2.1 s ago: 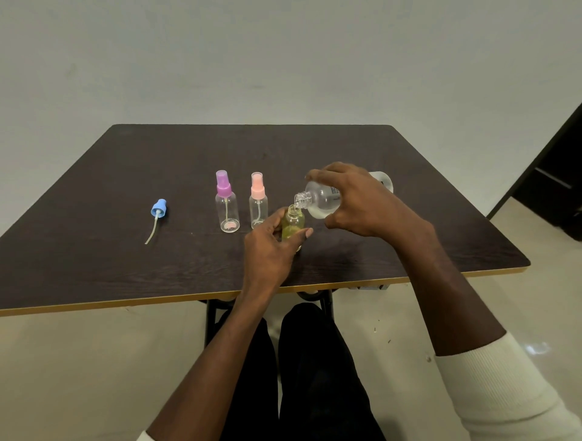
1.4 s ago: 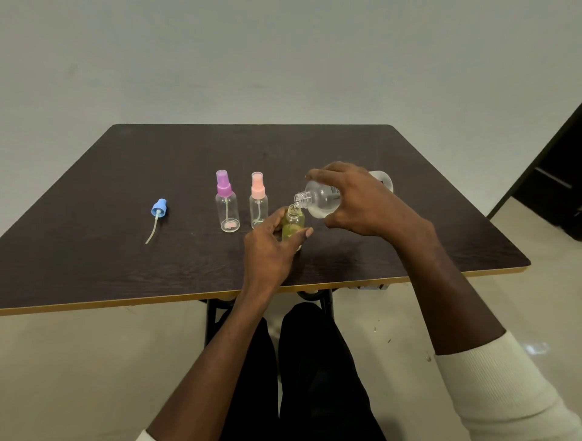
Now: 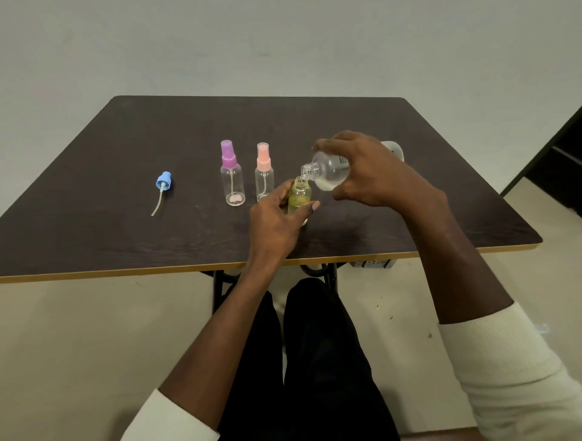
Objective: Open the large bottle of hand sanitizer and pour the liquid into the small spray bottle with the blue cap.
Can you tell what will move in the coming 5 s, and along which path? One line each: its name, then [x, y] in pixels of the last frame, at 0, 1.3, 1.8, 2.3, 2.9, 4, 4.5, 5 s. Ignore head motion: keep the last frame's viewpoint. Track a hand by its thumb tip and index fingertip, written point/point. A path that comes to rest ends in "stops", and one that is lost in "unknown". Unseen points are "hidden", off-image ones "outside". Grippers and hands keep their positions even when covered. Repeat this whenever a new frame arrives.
right hand: [331, 194]/[317, 145] [331, 193]/[315, 142] [331, 191]/[315, 140] [331, 192]/[314, 141] [330, 190]/[315, 139] [324, 174]/[336, 132] [331, 174]/[350, 141] [329, 168]/[368, 143]

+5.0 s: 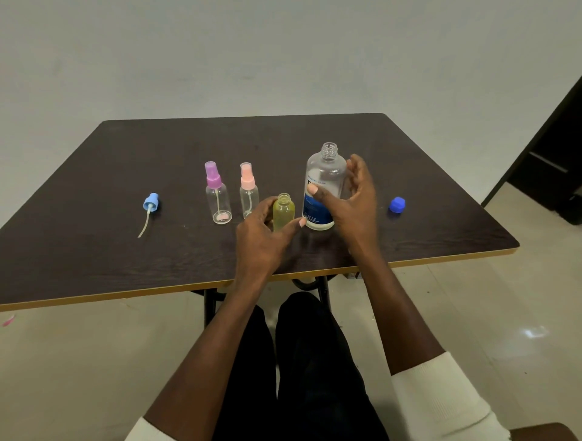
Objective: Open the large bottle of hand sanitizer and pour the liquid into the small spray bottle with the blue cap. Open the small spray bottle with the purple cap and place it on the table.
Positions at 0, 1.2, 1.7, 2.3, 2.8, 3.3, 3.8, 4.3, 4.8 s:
small yellow bottle: [284, 215] [99, 208] [71, 197] [70, 199] stops
blue spray pump with tube: [150, 205] [150, 205] [150, 205] [145, 206] [122, 209] [110, 210] [96, 211] stops
purple spray pump with tube: [213, 176] [213, 176] [213, 176] [213, 176] [213, 176] [213, 176] [213, 176] [210, 180] [205, 187]
small clear bottle: [218, 205] [218, 205] [218, 205] [218, 205] [218, 205] [218, 205] [222, 204] [222, 205] [224, 216]
left hand: [306, 218]/[287, 196] [120, 202]/[101, 190] [87, 192]/[74, 190] [92, 197]/[62, 186] [63, 197]/[14, 183] [116, 205]/[115, 197] [231, 200]/[217, 182] [223, 204]/[212, 183] [207, 191]/[211, 179]
right hand: [310, 185]/[348, 160] [158, 212]/[148, 211] [161, 215]/[151, 212] [153, 217]/[155, 201] [136, 217]/[140, 204] [178, 215]/[162, 212] [246, 202]/[239, 198] [216, 222]/[219, 200] [214, 233]/[210, 207]

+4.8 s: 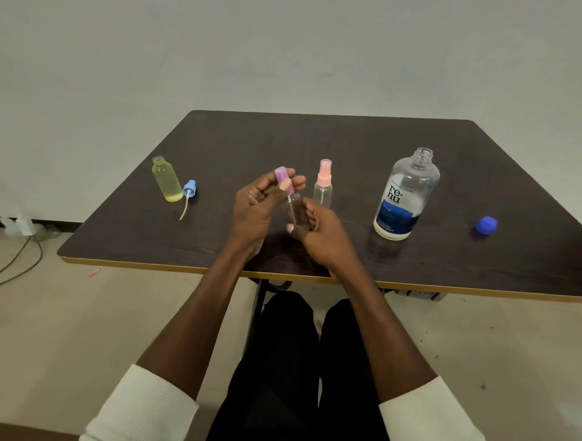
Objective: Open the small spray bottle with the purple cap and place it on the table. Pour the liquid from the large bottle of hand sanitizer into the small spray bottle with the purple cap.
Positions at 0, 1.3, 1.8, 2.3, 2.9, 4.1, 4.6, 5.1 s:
purple spray pump with tube: [285, 181] [291, 184] [295, 181] [266, 150] [232, 181] [224, 183] [224, 182] [225, 187]
left hand: [287, 185]/[291, 173] [289, 189]/[289, 175] [293, 194]/[290, 176] [276, 162]/[263, 155] [234, 173]/[230, 185] [224, 178]/[218, 187] [228, 178]/[217, 184] [284, 199]/[277, 187]
right hand: [286, 227]/[285, 201] [285, 229]/[297, 211] [286, 229]/[297, 210] [285, 230]/[298, 208] [285, 229]/[298, 210] [285, 231]/[298, 211] [286, 229]/[298, 210] [292, 232]/[305, 211]

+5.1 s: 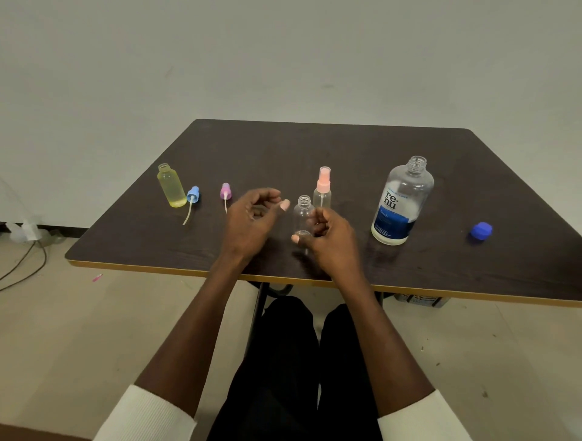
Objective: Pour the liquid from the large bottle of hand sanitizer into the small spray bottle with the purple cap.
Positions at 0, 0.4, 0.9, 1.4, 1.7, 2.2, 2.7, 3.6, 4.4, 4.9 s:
large clear bottle with blue label: [401, 203] [401, 203] [401, 203] [399, 201] [391, 208] [388, 207] [386, 209] [389, 204] [390, 195] [391, 194]
small clear bottle: [304, 218] [307, 218] [342, 226] stops
left hand: [284, 205]/[277, 193] [310, 228]/[305, 210] [349, 232]/[337, 216] [345, 238]/[336, 219] [346, 238]/[336, 219] [349, 234]/[342, 211] [347, 235]/[337, 212] [347, 235]/[334, 208] [346, 237]/[338, 204] [347, 237]/[339, 204]
right hand: [292, 237]/[304, 216] [297, 242]/[316, 215] [391, 204]/[440, 194] [383, 189]/[417, 174] [370, 206]/[392, 177] [371, 227]/[384, 177] [365, 230]/[374, 179] [371, 224]/[366, 174] [373, 218]/[363, 168] [375, 217]/[362, 167]

